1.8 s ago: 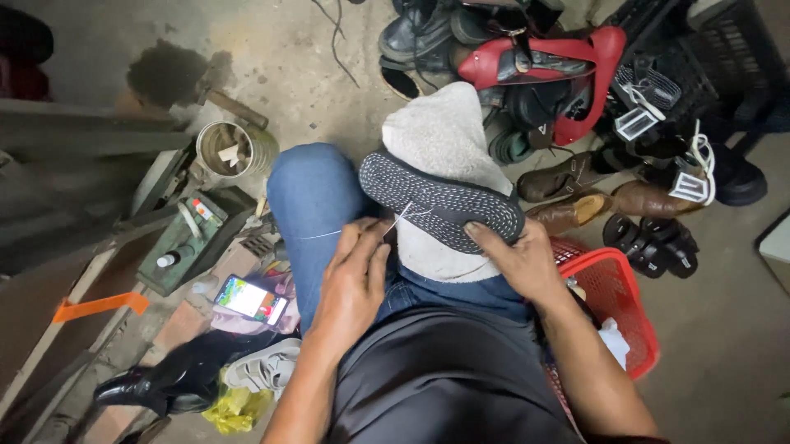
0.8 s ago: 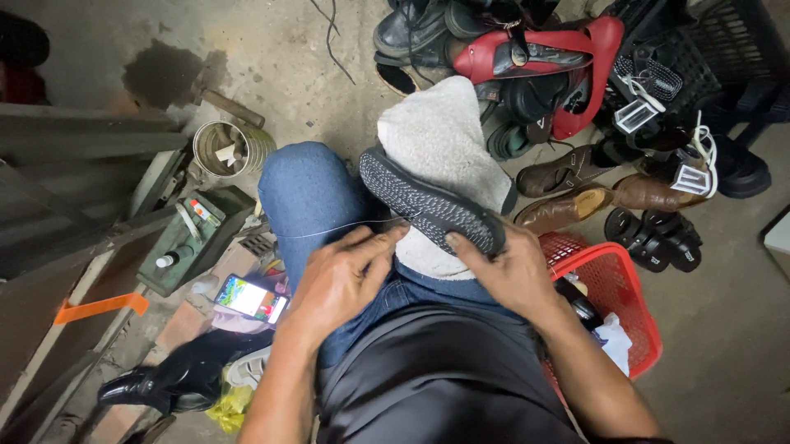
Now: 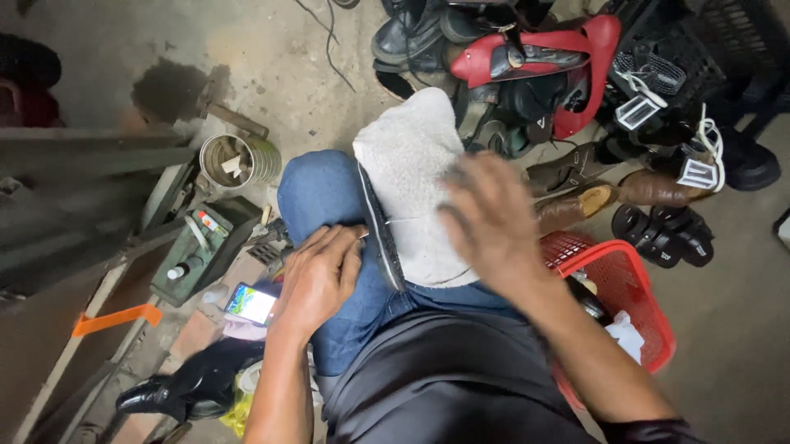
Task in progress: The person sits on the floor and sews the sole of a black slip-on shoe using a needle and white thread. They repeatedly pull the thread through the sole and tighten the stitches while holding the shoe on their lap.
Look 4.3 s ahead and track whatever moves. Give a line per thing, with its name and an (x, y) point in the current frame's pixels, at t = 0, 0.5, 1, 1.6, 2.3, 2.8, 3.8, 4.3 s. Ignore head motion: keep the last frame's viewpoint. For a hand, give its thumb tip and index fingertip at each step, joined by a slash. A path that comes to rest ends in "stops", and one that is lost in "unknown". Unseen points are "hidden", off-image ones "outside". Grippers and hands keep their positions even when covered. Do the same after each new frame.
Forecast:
black patterned shoe sole: (381, 228) (378, 234) (378, 232) (365, 236) (361, 226) (392, 228) (312, 349) (312, 349)
wooden-handled sewing awl: (364, 234) (357, 234) (357, 234) (306, 263) (360, 232) (371, 245) (365, 252) (363, 255)
white thread: (402, 221) (397, 224) (406, 228) (377, 232) (352, 223) (370, 236) (281, 267) hidden
left hand: (359, 241)/(369, 237) (367, 235)/(358, 258) (366, 233)/(357, 258) (337, 269)/(301, 283) (364, 248)/(360, 240) (375, 241)/(363, 265) unknown
right hand: (439, 205)/(440, 187) (404, 229)/(393, 227) (428, 233)/(415, 229) (415, 234)/(402, 207) (376, 300)/(386, 214) (435, 263)/(476, 263) (435, 199)/(441, 165) (457, 243)/(432, 245)

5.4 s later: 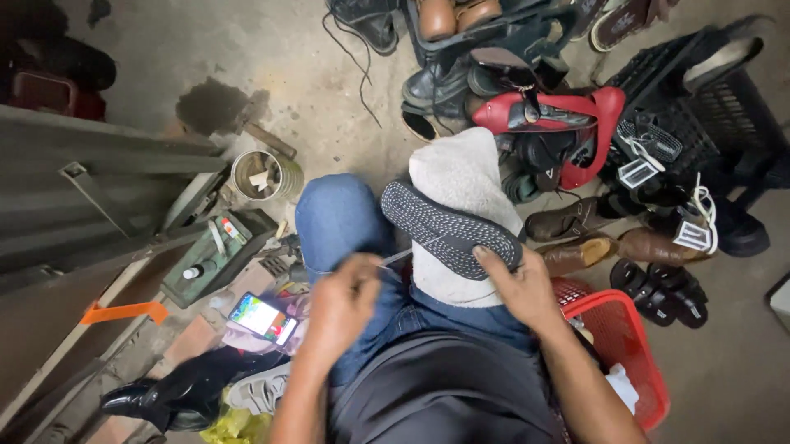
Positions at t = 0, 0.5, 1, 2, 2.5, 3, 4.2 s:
black patterned shoe sole: (449, 229) (458, 220) (468, 214) (418, 236) (436, 238) (440, 247) (434, 248)
wooden-handled sewing awl: (393, 259) (436, 246) (438, 246) (382, 255) (369, 252) (370, 256) (385, 252)
white thread: hidden (356, 242) (356, 242) hidden hidden (407, 246) (386, 242)
left hand: (372, 280)/(379, 266) (427, 273)/(441, 251) (429, 267)/(446, 251) (373, 257)/(387, 253) (374, 256)/(369, 266) (377, 257)/(372, 272) (384, 262)/(371, 231)
right hand: (474, 255)/(476, 261) (483, 253)/(483, 268) (479, 250)/(485, 270) (466, 242)/(473, 236) (423, 259)/(418, 247) (419, 255)/(406, 245) (408, 291)/(426, 227)

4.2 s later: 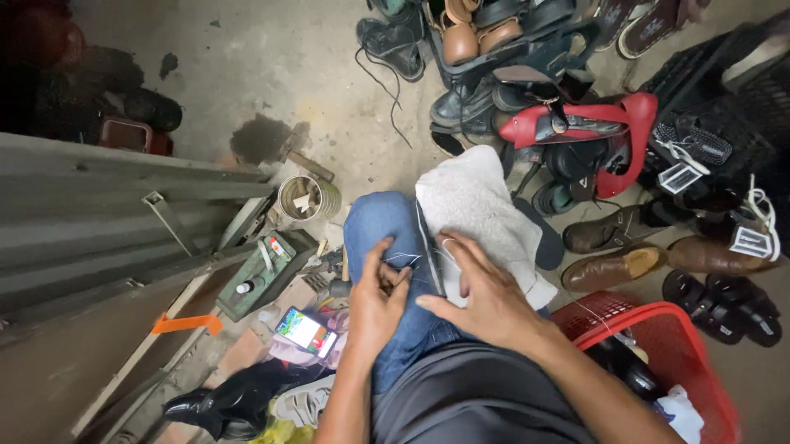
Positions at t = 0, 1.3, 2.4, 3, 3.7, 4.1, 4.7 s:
black patterned shoe sole: (428, 250) (429, 251) (431, 247) (441, 242) (466, 230) (461, 234) (463, 236)
wooden-handled sewing awl: (406, 266) (302, 306) (413, 271) (431, 271) (452, 254) (460, 255) (454, 260)
white thread: (406, 257) (380, 267) (354, 272) (372, 275) (385, 264) stops
left hand: (406, 276)/(392, 247) (303, 309)/(316, 286) (408, 276)/(419, 273) (431, 280)/(439, 266) (439, 288)/(443, 257) (445, 290)/(453, 261) (438, 295)/(451, 265)
right hand: (428, 303)/(443, 241) (450, 300)/(469, 276) (527, 221)/(516, 249) (470, 284)/(475, 289) (507, 265)/(506, 276) (502, 270)/(506, 286) (500, 273)/(501, 279)

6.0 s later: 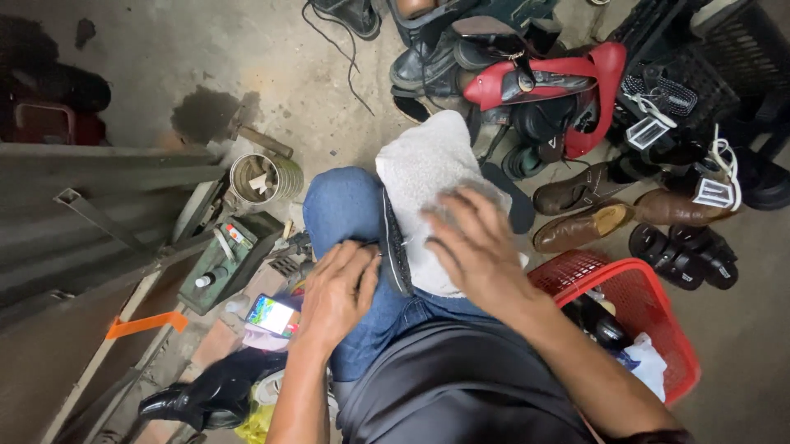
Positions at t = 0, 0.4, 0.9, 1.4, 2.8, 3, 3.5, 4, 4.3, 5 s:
black patterned shoe sole: (395, 244) (394, 246) (394, 243) (398, 247) (419, 237) (420, 233) stops
wooden-handled sewing awl: (377, 253) (378, 254) (378, 254) (382, 257) (383, 259) (392, 277) (398, 252) (156, 334) (196, 282) (413, 260)
white thread: hidden (434, 248) (410, 240) (411, 247) (352, 254) (353, 251) (351, 250) (297, 262) (335, 256) (328, 226)
left hand: (381, 258)/(381, 259) (380, 255)/(381, 265) (381, 254)/(380, 269) (389, 256)/(384, 273) (396, 264)/(388, 245) (413, 273)/(413, 265) (408, 251)/(408, 243) (116, 312)/(125, 305) (223, 272)/(213, 265) (420, 270)/(424, 258)
right hand: (432, 239)/(428, 224) (434, 264)/(426, 263) (434, 238)/(425, 226) (425, 247)/(410, 239) (436, 262)/(436, 223) (426, 259)/(451, 259) (430, 257)/(457, 270) (442, 258)/(447, 248) (439, 259)/(453, 260) (554, 212)/(547, 230)

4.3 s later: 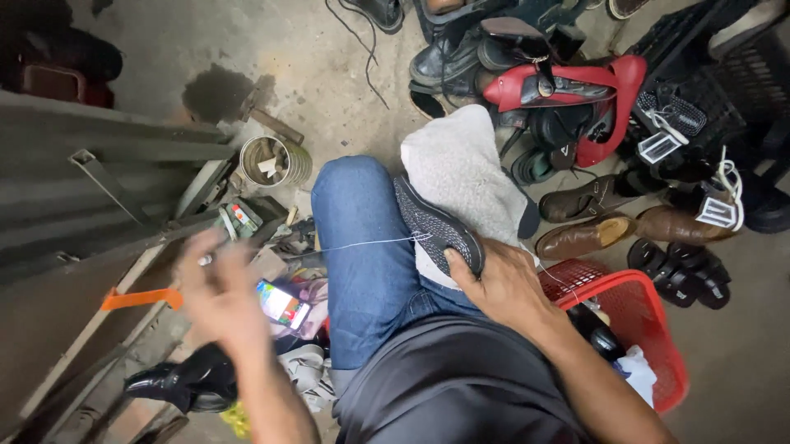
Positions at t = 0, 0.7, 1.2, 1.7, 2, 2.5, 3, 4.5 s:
black patterned shoe sole: (438, 227) (439, 229) (441, 230) (451, 221) (450, 221) (449, 221) (433, 225) (417, 232)
wooden-handled sewing awl: (207, 260) (424, 256) (432, 257) (436, 241) (436, 242) (434, 244) (429, 242) (400, 253)
white thread: (346, 247) (345, 213) (344, 214) (348, 210) (348, 210) (348, 210) (348, 210) (363, 222)
left hand: (235, 252)/(226, 244) (431, 266)/(435, 255) (433, 265)/(439, 251) (426, 268)/(434, 246) (433, 269)/(444, 246) (427, 268)/(442, 250) (413, 256)/(436, 247) (410, 268)/(403, 250)
right hand: (452, 256)/(464, 259) (568, 217)/(560, 235) (475, 274)/(485, 278) (474, 249)/(487, 262) (472, 249)/(488, 264) (473, 251)/(487, 264) (442, 262)/(464, 264) (440, 258)/(431, 236)

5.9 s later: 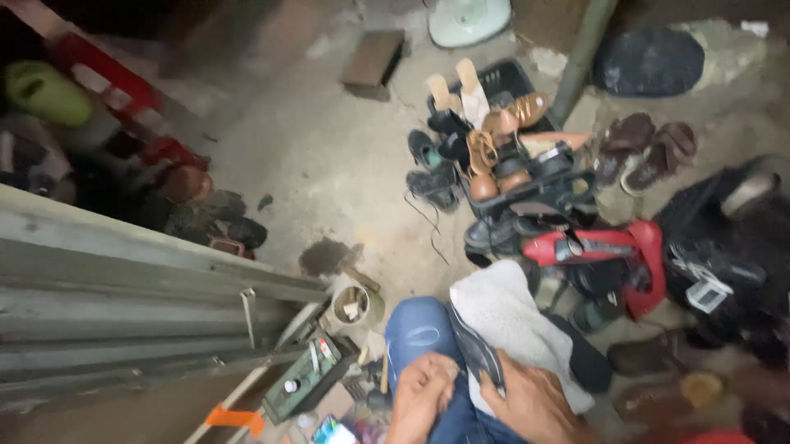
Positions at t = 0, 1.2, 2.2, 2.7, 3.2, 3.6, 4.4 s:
black patterned shoe sole: (476, 350) (490, 343) (467, 356) (472, 347) (482, 344) (485, 343) (502, 335)
wooden-handled sewing awl: (452, 370) (472, 359) (222, 404) (456, 374) (468, 372) (476, 371) (491, 350)
white thread: (420, 337) (422, 334) (398, 357) (423, 357) (419, 349) (424, 352) (438, 345)
left hand: (446, 368)/(452, 371) (472, 369)/(479, 358) (228, 381)/(239, 379) (464, 380)/(465, 368) (473, 383)/(480, 368) (480, 381)/(486, 370) (480, 379)/(489, 356)
right hand: (490, 384)/(493, 367) (513, 369)/(521, 388) (564, 353)/(563, 355) (513, 351)/(514, 345) (535, 339)/(520, 362) (507, 392)/(534, 393) (530, 369)/(536, 382)

